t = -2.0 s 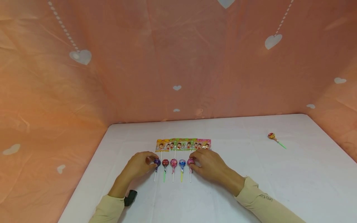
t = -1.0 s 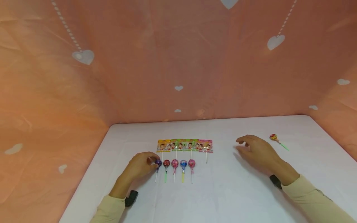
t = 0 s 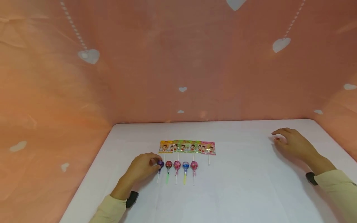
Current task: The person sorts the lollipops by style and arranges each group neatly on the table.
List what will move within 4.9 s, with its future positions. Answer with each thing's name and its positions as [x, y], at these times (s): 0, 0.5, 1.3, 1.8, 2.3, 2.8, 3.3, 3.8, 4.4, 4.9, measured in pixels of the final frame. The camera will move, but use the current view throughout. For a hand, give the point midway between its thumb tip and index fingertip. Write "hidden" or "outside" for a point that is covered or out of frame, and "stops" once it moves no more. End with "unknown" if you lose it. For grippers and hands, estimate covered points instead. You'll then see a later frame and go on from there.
orange round lollipop with green stick: [277, 141] [277, 141] [274, 143] [274, 143] [273, 143] [269, 143] [264, 143] stops
right hand: [270, 138] [275, 140] [272, 142] [271, 143] [271, 143] [266, 142] [261, 142] stops

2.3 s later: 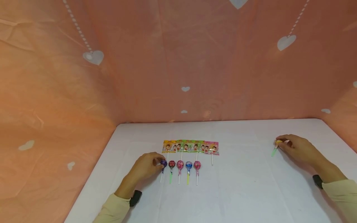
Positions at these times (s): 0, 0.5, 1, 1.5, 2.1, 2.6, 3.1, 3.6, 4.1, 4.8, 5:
orange round lollipop with green stick: [278, 143] [274, 143] [269, 143] [268, 143] [268, 143] [267, 144] [262, 145] [261, 145] [257, 146] [250, 146] [248, 148]
right hand: [276, 143] [271, 142] [265, 142] [265, 142] [265, 143] [263, 143] [259, 145] [258, 145] [254, 146] [247, 147] [246, 147]

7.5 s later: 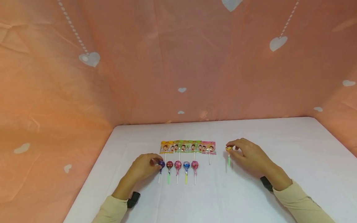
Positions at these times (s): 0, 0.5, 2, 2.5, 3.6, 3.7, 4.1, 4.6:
orange round lollipop with green stick: [229, 149] [228, 150] [219, 154] [214, 156] [205, 162] [204, 162] [203, 163] [203, 165]
right hand: [227, 149] [226, 150] [217, 153] [211, 156] [203, 161] [203, 161] [201, 163] [201, 165]

